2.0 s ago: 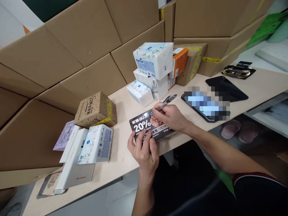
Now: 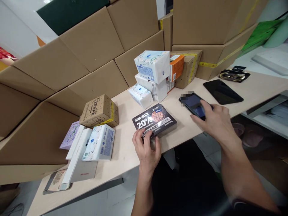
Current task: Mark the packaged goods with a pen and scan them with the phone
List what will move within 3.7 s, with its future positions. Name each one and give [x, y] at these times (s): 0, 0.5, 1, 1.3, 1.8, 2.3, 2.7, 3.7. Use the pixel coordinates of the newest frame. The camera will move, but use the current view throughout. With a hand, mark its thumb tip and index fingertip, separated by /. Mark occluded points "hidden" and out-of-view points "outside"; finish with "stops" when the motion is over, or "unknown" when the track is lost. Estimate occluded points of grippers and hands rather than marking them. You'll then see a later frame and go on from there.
dark brown snack box marked 20%: [154, 122] [152, 123] [149, 128] [149, 128] [149, 128] [148, 128] [150, 126] [155, 123]
rugged black phone: [196, 107] [170, 114] [152, 120] [153, 120] [154, 121] [153, 121] [161, 115] [196, 107]
left hand: [155, 139]/[152, 132] [155, 140]/[150, 128] [152, 138]/[140, 125] [151, 138]/[141, 124] [151, 137]/[141, 124] [153, 138]/[139, 125] [152, 139]/[138, 125] [146, 134]/[130, 127]
right hand: [192, 115]/[201, 101] [171, 127]/[177, 107] [157, 132]/[161, 115] [157, 132]/[161, 115] [157, 132]/[161, 115] [157, 132]/[161, 114] [163, 126]/[169, 108] [190, 114]/[200, 102]

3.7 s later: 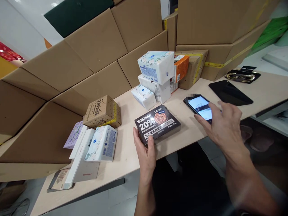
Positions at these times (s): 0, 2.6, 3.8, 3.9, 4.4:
dark brown snack box marked 20%: [158, 124] [129, 104] stops
white and blue floral tissue pack: [102, 143] [144, 135] [149, 130] stops
left hand: [149, 136]/[133, 128] [139, 149]/[137, 142] [136, 146]/[132, 137] [137, 144]/[133, 135] [138, 144]/[132, 134]

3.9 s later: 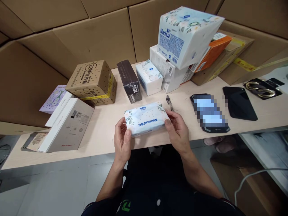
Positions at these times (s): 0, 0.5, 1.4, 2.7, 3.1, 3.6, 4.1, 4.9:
black and clear pen: [170, 104] [170, 104] [170, 105] [167, 106] [166, 107] [177, 108] [172, 123] [172, 123]
left hand: [128, 130]/[125, 118] [129, 130]/[125, 117] [137, 135]/[131, 123] [139, 132]/[139, 124] [139, 132]/[139, 123] [139, 132]/[139, 123] [140, 131]/[138, 123] [143, 130]/[143, 124]
right hand: [165, 121]/[165, 112] [165, 123]/[165, 114] [169, 111]/[174, 112] [144, 114]/[145, 117] [145, 115]/[145, 118] [175, 114]/[179, 109] [190, 116]/[209, 105] [196, 121]/[215, 109]

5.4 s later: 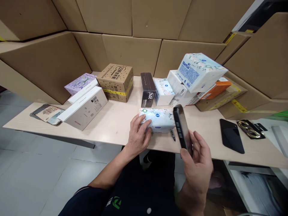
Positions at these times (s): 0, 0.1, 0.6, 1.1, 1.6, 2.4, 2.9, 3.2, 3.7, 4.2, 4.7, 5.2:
rugged black phone: [183, 130] [175, 130] [165, 129] [165, 129] [165, 129] [186, 128] [205, 132] [199, 130] [203, 132] stops
white and blue floral tissue pack: [158, 119] [157, 120] [149, 117] [149, 117] [149, 117] [157, 119] [158, 119] [158, 119] [156, 122] [179, 80] [164, 78] [164, 78]
flat white power bank box: [84, 109] [84, 109] [84, 109] [84, 109] [84, 109] [84, 109] [84, 109] [84, 109] [84, 109] [84, 109] [95, 114] [148, 120]
left hand: [148, 129]/[152, 122] [148, 130]/[152, 122] [149, 135]/[155, 124] [149, 134]/[154, 123] [150, 135]/[154, 123] [147, 132]/[144, 118] [147, 129]/[141, 113] [147, 129]/[143, 114] [143, 130]/[141, 115] [110, 124]/[98, 116] [83, 123]/[75, 118] [133, 126]/[126, 109]
right hand: [180, 146]/[193, 133] [173, 145]/[185, 131] [162, 142]/[175, 127] [161, 142]/[174, 127] [161, 141]/[175, 126] [177, 138]/[199, 129] [196, 137]/[215, 131] [190, 134]/[205, 127] [164, 130]/[162, 111] [179, 92]/[197, 75] [170, 112]/[171, 102] [165, 128]/[169, 116]

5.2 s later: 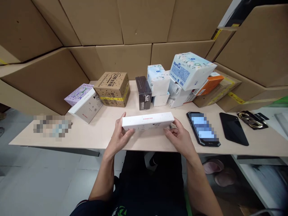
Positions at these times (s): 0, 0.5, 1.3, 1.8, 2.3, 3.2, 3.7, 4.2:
black and clear pen: [167, 135] [167, 135] [167, 135] [167, 135] [168, 118] [167, 118] stops
flat white power bank box: [148, 122] [144, 119] [147, 123] [145, 125] [147, 127] [144, 126] stops
left hand: [132, 130]/[124, 114] [128, 125]/[120, 112] [122, 127]/[122, 116] [127, 125]/[124, 116] [124, 124]/[129, 122] [156, 139]/[160, 133] stops
right hand: [164, 128]/[167, 116] [165, 128]/[167, 116] [165, 129]/[168, 116] [170, 124]/[169, 118] [172, 125]/[174, 128] [159, 119]/[159, 120] [156, 120]/[156, 123] [155, 120]/[156, 124]

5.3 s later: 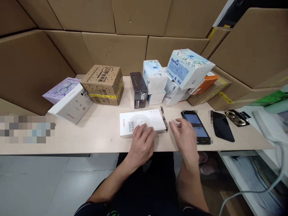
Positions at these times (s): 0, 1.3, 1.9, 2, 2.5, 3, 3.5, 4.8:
rugged black phone: [197, 127] [161, 123] [159, 125] [159, 125] [159, 125] [158, 125] [159, 125] [193, 126]
left hand: [150, 139]/[157, 132] [154, 142]/[152, 125] [154, 142]/[147, 121] [154, 142]/[147, 121] [154, 143]/[147, 120] [154, 142]/[146, 120] [154, 142]/[145, 120] [122, 125]/[115, 118]
right hand: [171, 122]/[176, 120] [157, 135]/[170, 123] [155, 136]/[166, 125] [155, 136]/[165, 125] [155, 137]/[165, 125] [156, 136]/[166, 124] [156, 136]/[166, 124] [181, 130]/[187, 124]

